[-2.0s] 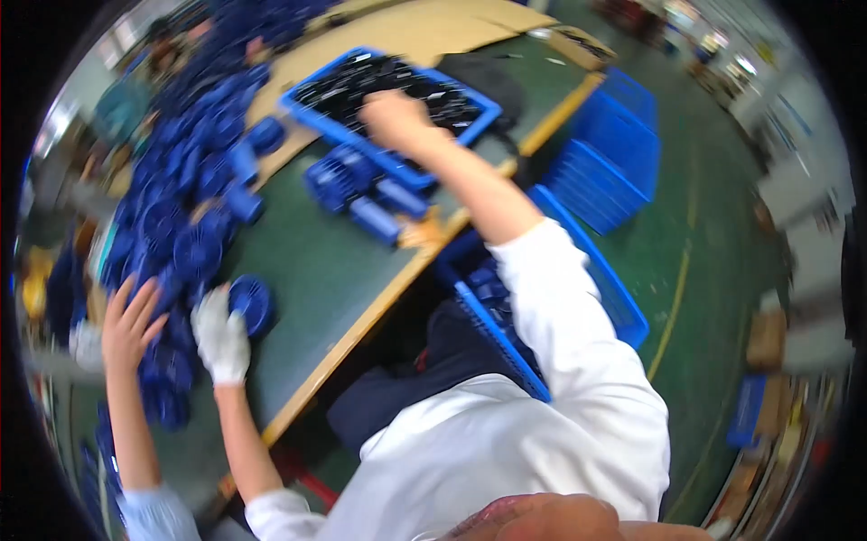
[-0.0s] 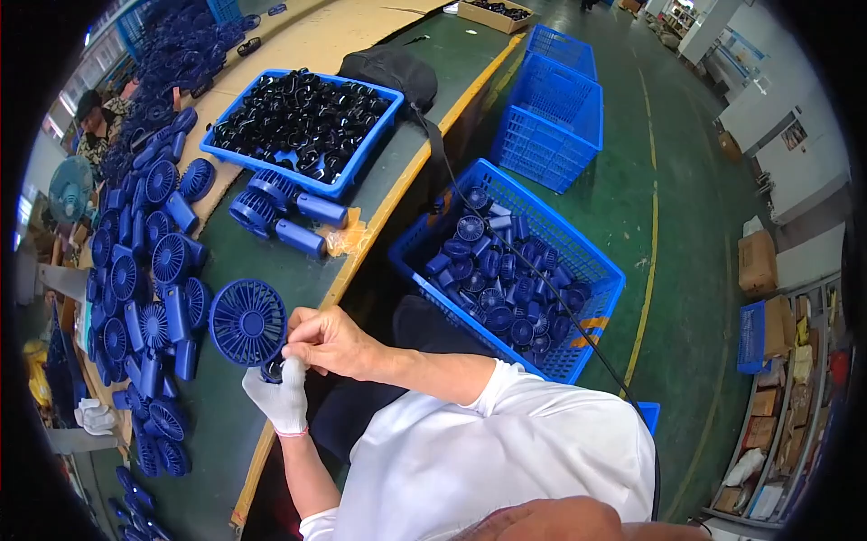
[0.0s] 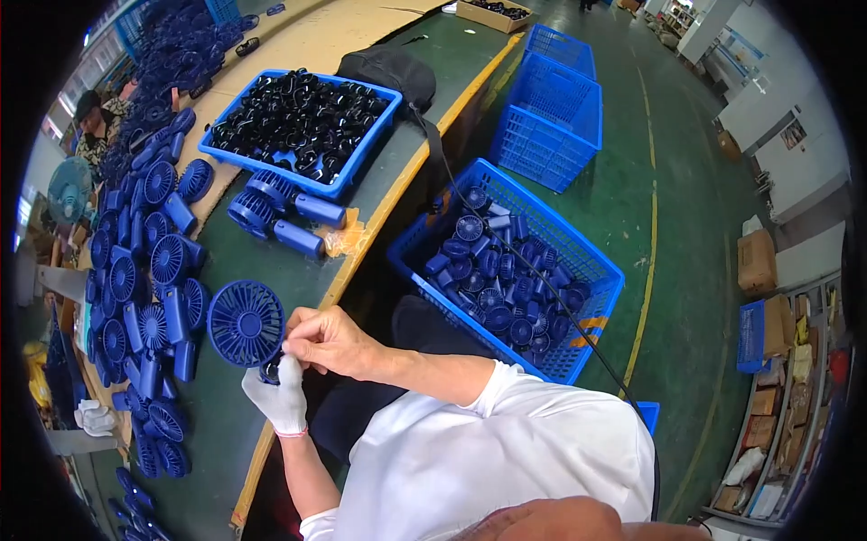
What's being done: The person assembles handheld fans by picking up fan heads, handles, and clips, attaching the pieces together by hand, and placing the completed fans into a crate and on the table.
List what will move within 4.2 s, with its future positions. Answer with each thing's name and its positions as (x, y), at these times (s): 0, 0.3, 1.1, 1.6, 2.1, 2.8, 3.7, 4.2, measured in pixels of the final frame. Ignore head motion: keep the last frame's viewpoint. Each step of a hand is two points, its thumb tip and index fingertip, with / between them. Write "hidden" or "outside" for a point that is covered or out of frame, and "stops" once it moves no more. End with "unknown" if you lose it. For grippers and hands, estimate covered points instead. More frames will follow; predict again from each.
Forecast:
blue handheld fan: (253, 338) (238, 346) (301, 303) (327, 286) (265, 258) (267, 248) stops
blue handheld fan: hidden hidden hidden hidden hidden (191, 325) (211, 357) (167, 398)
small black clip: (274, 367) (252, 363) (309, 321) hidden hidden hidden hidden hidden
left hand: (282, 350)/(284, 352) (249, 350)/(267, 352) (278, 318)/(324, 318) (337, 320)/(304, 307) (207, 326)/(182, 331) (203, 332)/(192, 344) (219, 371)/(199, 370) (172, 406)/(178, 386)
right hand: (282, 347)/(286, 357) (296, 320)/(303, 341) (298, 340)/(291, 295) (356, 289)/(288, 282) (286, 284)/(272, 256) (312, 157)/(310, 151) (323, 121)/(314, 114) (230, 260)/(232, 258)

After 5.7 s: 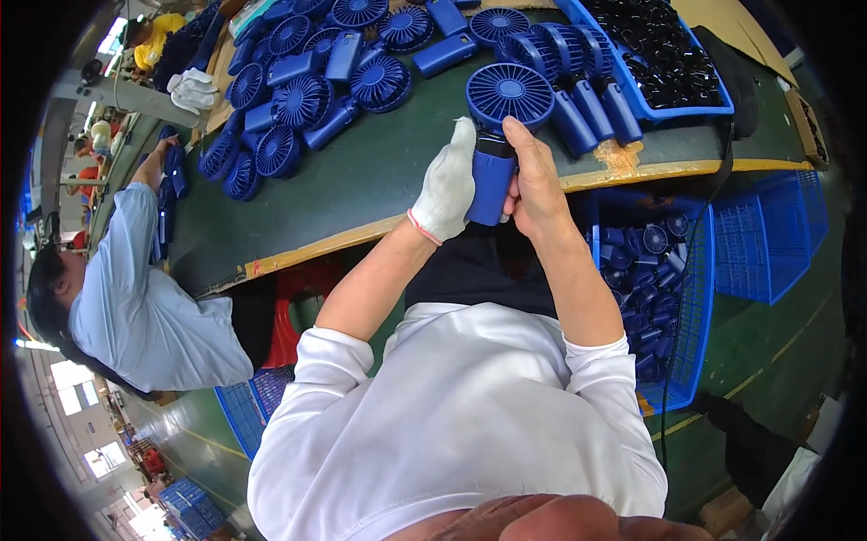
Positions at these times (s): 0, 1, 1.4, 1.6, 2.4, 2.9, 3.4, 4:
blue handheld fan: (501, 135) (532, 110) (555, 112) stops
blue handheld fan: hidden outside (381, 105) (408, 156) (404, 169) (364, 137) (489, 134) (535, 160)
small black clip: hidden hidden hidden hidden (635, 43) (506, 140) (479, 176) (526, 176)
left hand: (457, 117)/(505, 163) (430, 23)/(416, 8) (380, 145)/(352, 106) (396, 181)/(374, 149) (389, 188)/(375, 164) (376, 161)/(394, 148) (508, 187)/(486, 185) (496, 142)/(534, 196)
right hand: (508, 121)/(492, 159) (495, 132)/(511, 128) (586, 73)/(602, 76) (638, 55)/(641, 56) (634, 33)/(640, 23) (510, 150)/(512, 137) (502, 183)/(500, 184) (555, 151)/(509, 172)

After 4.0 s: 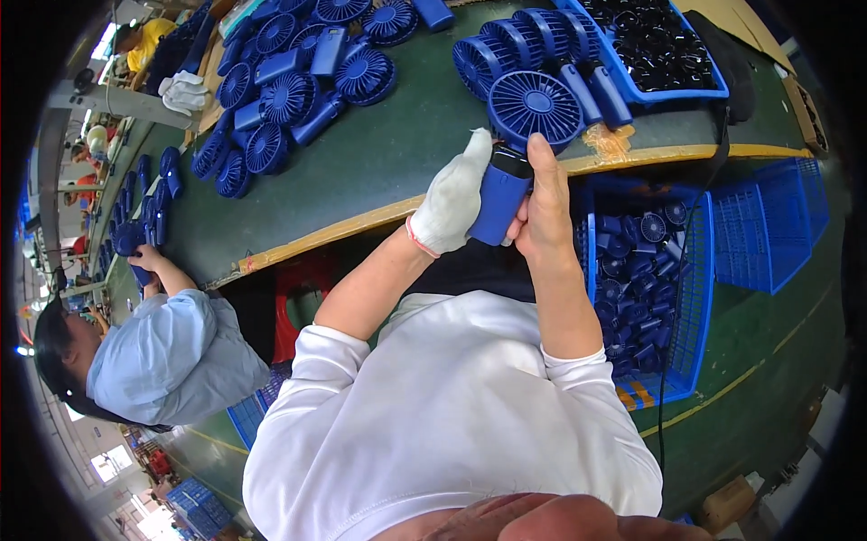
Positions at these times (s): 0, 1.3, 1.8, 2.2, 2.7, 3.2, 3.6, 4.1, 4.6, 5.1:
blue handheld fan: (515, 54) (542, 121) hidden hidden hidden hidden hidden hidden hidden hidden
blue handheld fan: (482, 70) (513, 143) hidden hidden hidden hidden hidden hidden hidden hidden
blue handheld fan: (519, 146) (465, 168) hidden hidden hidden hidden hidden hidden hidden hidden
blue handheld fan: hidden hidden (432, 109) (541, 143) (553, 147) (547, 146) (514, 86) (426, 49) (473, 46) (461, 52)
small black clip: hidden hidden hidden hidden hidden hidden hidden (498, 63) (521, 83) (497, 91)
left hand: (478, 129)/(519, 182) (346, 79)/(329, 84) (409, 123)/(383, 103) (517, 175)/(506, 119) (526, 171)/(507, 137) (510, 169)/(491, 144) (515, 116)/(493, 123) (463, 70)/(469, 67) (499, 105)/(487, 87) (470, 77)/(481, 102)
right hand: (539, 136)/(493, 159) (494, 199)/(514, 182) (598, 287)/(608, 294) (620, 231)/(623, 230) (614, 31)/(611, 30) (596, 22)/(600, 22) (650, 16)/(646, 12) (488, 71)/(490, 62) (511, 90)/(510, 80) (493, 98)/(490, 90)

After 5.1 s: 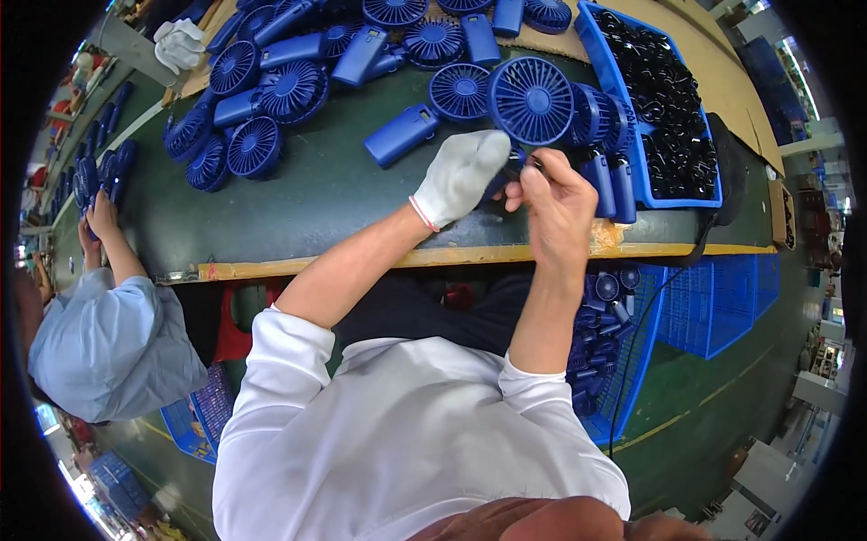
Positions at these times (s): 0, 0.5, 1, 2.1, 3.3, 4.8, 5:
blue handheld fan: (522, 122) (528, 124) (538, 139) (570, 145) stops
blue handheld fan: (433, 112) (433, 112) (433, 112) (475, 108) (488, 87) (553, 170) (618, 237)
small black clip: (530, 162) (504, 151) (519, 147) hidden hidden hidden hidden
small black clip: hidden hidden hidden hidden (486, 106) hidden (596, 244)
left hand: (515, 145)/(507, 166) (526, 163)/(504, 155) (499, 116)/(525, 163) (471, 140)/(438, 115) (465, 84)/(494, 141) (510, 151)/(544, 157) (560, 235)/(561, 210)
right hand: (524, 169)/(522, 158) (562, 152)/(522, 152) (520, 137)/(519, 143) (654, 144)/(650, 133) (484, 115)/(487, 107) (509, 201)/(527, 142) (608, 285)/(580, 193)

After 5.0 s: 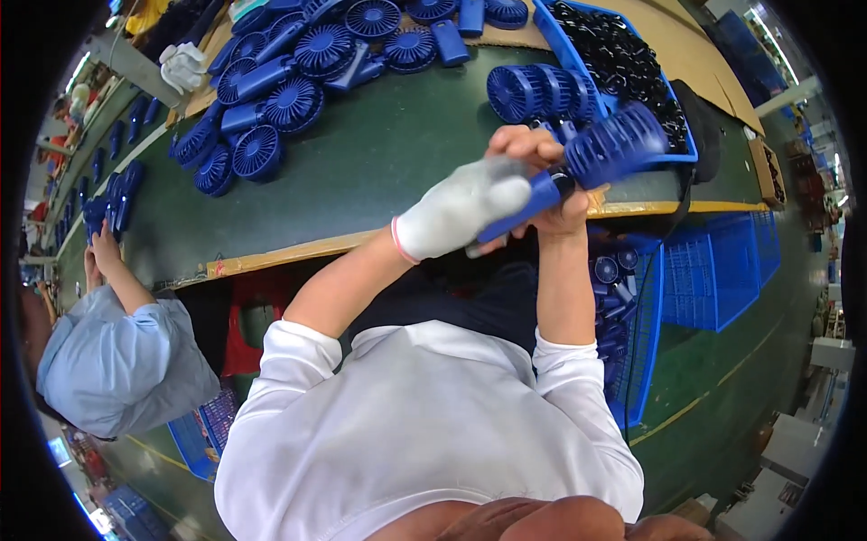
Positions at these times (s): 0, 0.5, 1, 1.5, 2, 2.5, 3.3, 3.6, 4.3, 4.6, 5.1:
blue handheld fan: (576, 169) (541, 140) (495, 113) (510, 132) (510, 132) (510, 132) (510, 132) (510, 132) (510, 132) (499, 127) (482, 120)
blue handheld fan: hidden hidden (283, 96) (427, 167) (446, 159) (448, 133) (442, 179) (466, 185) (473, 189) (501, 134) (458, 146)
small black clip: hidden hidden hidden hidden hidden hidden (485, 229) (455, 226) hidden hidden hidden
left hand: (523, 179)/(524, 163) (439, 148)/(415, 135) (305, 77)/(280, 53) (406, 183)/(400, 155) (424, 185)/(405, 157) (443, 154)/(408, 146) (454, 217)/(457, 215) (481, 231)/(460, 222) (430, 190)/(471, 216) (420, 173)/(421, 160) (327, 147)/(312, 126)
right hand: (579, 218)/(534, 139) (507, 158)/(504, 142) (499, 138)/(502, 137) (605, 69)/(618, 80) (626, 82)/(633, 69) (629, 108)/(630, 103) (471, 241)/(474, 225) (505, 218)/(482, 226) (448, 209)/(449, 189) (472, 172)/(490, 153) (478, 181)/(492, 161)

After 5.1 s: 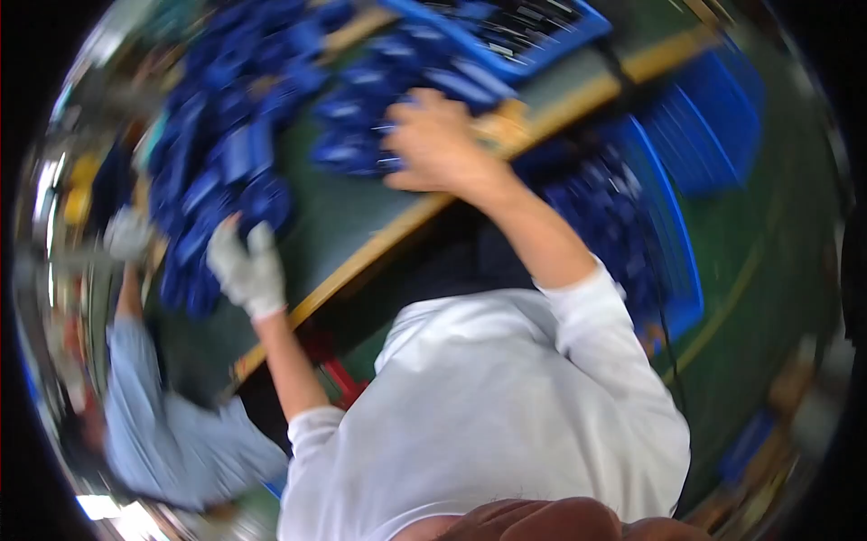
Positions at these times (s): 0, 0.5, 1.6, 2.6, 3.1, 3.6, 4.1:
blue handheld fan: (379, 92) (568, 189) hidden hidden hidden hidden hidden
blue handheld fan: (368, 120) (535, 204) hidden hidden hidden hidden hidden
blue handheld fan: (363, 156) (514, 243) hidden hidden hidden hidden hidden
blue handheld fan: hidden (306, 169) (374, 169) (362, 179) (306, 167) (303, 146) (297, 137)
small black clip: hidden hidden hidden (492, 1) (396, 159) (347, 160) (360, 147)
left hand: (260, 225)/(239, 217) (286, 191)/(273, 170) (368, 200)/(338, 183) (354, 200)/(332, 186) (301, 174)/(309, 183) (329, 164)/(326, 150) (334, 162)/(327, 152)
right hand: (400, 175)/(403, 149) (529, 267)/(543, 253) (499, 60)/(508, 59) (488, 9)/(486, 5) (385, 138)/(397, 144) (346, 144)/(347, 140) (359, 147)/(358, 135)

